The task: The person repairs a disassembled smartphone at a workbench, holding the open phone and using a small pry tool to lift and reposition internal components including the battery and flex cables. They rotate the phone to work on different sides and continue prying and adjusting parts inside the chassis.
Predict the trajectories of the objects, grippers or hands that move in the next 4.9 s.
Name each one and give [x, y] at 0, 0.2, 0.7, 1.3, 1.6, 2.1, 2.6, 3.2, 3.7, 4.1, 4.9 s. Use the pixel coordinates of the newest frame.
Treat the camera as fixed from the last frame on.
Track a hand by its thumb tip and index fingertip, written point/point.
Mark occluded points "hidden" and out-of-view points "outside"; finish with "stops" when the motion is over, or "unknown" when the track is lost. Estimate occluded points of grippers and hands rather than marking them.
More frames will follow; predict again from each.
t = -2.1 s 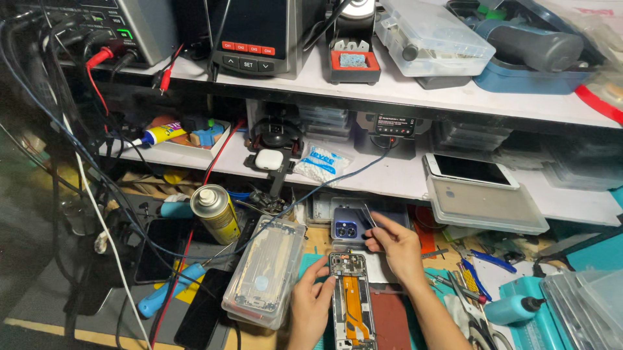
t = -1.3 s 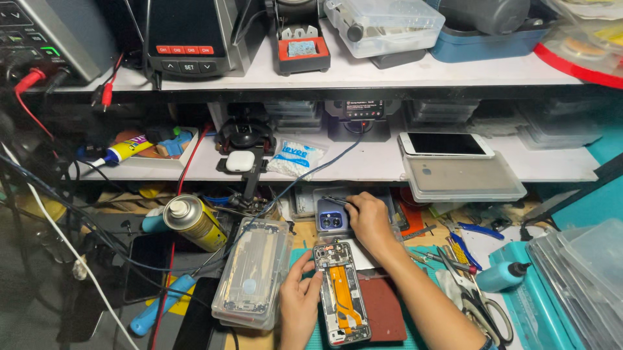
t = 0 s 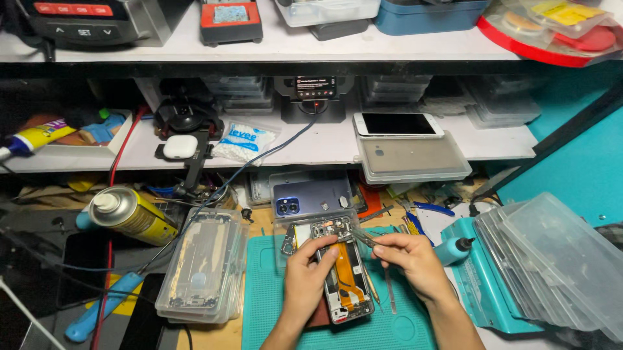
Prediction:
open phone chassis with orange flex cable: [343, 269] [341, 270] [335, 272] [334, 283] [334, 284] [333, 283] [333, 284] [331, 285] [332, 285] [332, 286] [327, 261]
metal tweezers: [368, 239] [364, 245] [355, 248] [348, 258] [348, 255] [351, 242] [347, 245] [347, 248] [347, 248] [347, 249] [366, 244]
left hand: [337, 251]/[337, 238] [341, 255]/[337, 243] [330, 253]/[328, 247] [334, 260]/[331, 258] [334, 260]/[332, 259] [328, 265]/[311, 220] [328, 264]/[320, 226] [327, 267]/[319, 228] [318, 254]/[324, 232] [318, 251]/[323, 241] [294, 266]/[303, 235]
right hand: [378, 251]/[371, 244] [374, 254]/[367, 248] [365, 258]/[360, 249] [345, 260]/[337, 250] [349, 259]/[340, 250] [344, 246]/[343, 237] [341, 250]/[335, 240] [341, 250]/[336, 240] [341, 251]/[338, 241] [342, 250]/[337, 241] [351, 249]/[351, 240]

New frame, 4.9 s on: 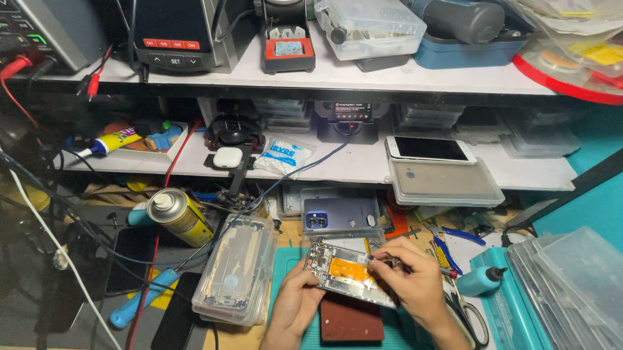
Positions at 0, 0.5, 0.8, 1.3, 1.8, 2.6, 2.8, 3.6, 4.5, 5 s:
open phone chassis with orange flex cable: [350, 275] [346, 245] [345, 233] [350, 235] [335, 248] stops
metal tweezers: [391, 262] [379, 271] [380, 264] [371, 264] [372, 264] [369, 272] [369, 272] [366, 274] [365, 274] [377, 267]
left hand: [318, 276]/[328, 248] [322, 263]/[322, 241] [341, 274]/[338, 247] [335, 271]/[342, 254] [350, 283]/[343, 252] [349, 272]/[341, 248] [348, 272]/[341, 250] [348, 272]/[340, 251] [341, 269]/[336, 254] [343, 269]/[338, 254]
right hand: [376, 264]/[376, 255] [358, 277]/[358, 270] [362, 268]/[361, 261] [356, 269]/[358, 259] [365, 269]/[364, 257] [367, 275]/[360, 265] [367, 275]/[359, 266] [365, 275]/[358, 265] [360, 278]/[356, 266] [361, 269]/[363, 264]

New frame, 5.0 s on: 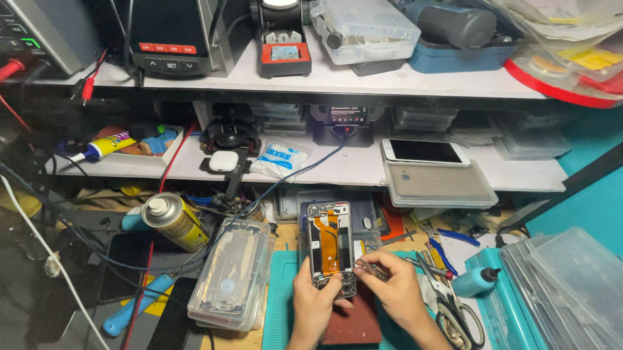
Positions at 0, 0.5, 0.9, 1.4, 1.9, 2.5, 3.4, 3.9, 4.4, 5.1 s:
open phone chassis with orange flex cable: [331, 249] [335, 250] [334, 250] [348, 256] [353, 246] [314, 272] [315, 278] [315, 279] [316, 278] [348, 280]
metal tweezers: [374, 269] [377, 269] [376, 267] [395, 260] [402, 248] [374, 233] [328, 204] [325, 206] [332, 206] [380, 254]
left hand: [340, 271]/[335, 257] [343, 275]/[339, 258] [342, 278]/[339, 256] [348, 285]/[348, 263] [315, 266]/[312, 238] [306, 278]/[296, 251] [308, 279]/[299, 253] [308, 279]/[299, 252] [309, 276]/[302, 254] [339, 275]/[333, 254]
right hand: [358, 272]/[360, 266] [361, 273]/[360, 266] [360, 273]/[360, 267] [378, 257]/[377, 243] [386, 249]/[383, 245] [379, 241]/[373, 232] [330, 209]/[334, 201] [326, 211]/[331, 206] [334, 211]/[337, 207] [385, 265]/[380, 258]

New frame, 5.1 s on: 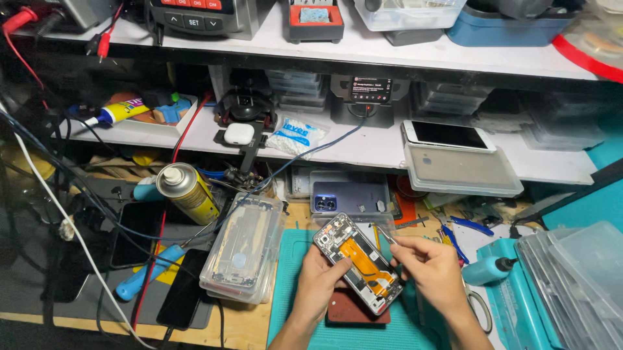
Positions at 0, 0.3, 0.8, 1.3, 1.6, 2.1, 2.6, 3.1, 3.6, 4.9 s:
open phone chassis with orange flex cable: [358, 262] [360, 255] [367, 249] [375, 245] [379, 247] [371, 263] [349, 295] stops
metal tweezers: [391, 239] [386, 246] [380, 250] [382, 248] [378, 253] [378, 253] [365, 262] stops
left hand: [349, 258]/[344, 236] [329, 238]/[343, 236] [324, 241]/[342, 230] [331, 252]/[344, 237] [334, 252]/[349, 238] [330, 243]/[347, 240] [336, 245]/[351, 251] [343, 257]/[353, 248] stops
right hand: [396, 250]/[391, 243] [393, 256]/[387, 248] [384, 261]/[378, 252] [390, 261]/[385, 250] [385, 263]/[380, 254] [387, 265]/[384, 252] [379, 275]/[374, 258] stops

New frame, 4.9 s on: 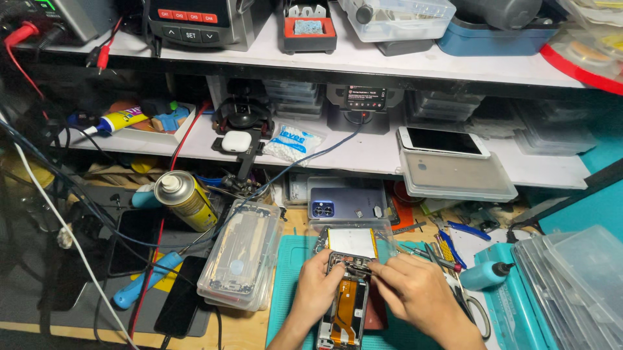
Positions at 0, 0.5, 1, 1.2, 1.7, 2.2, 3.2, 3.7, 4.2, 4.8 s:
metal tweezers: [363, 269] [380, 254] [372, 259] [365, 259] [366, 254] [366, 253] [366, 257] [357, 265] stops
right hand: [377, 282]/[373, 266] [384, 263]/[384, 249] [361, 265]/[363, 248] [352, 265]/[355, 250] [352, 263]/[355, 253] [350, 264]/[353, 254] [353, 268]/[354, 250] [353, 268]/[354, 260] stops

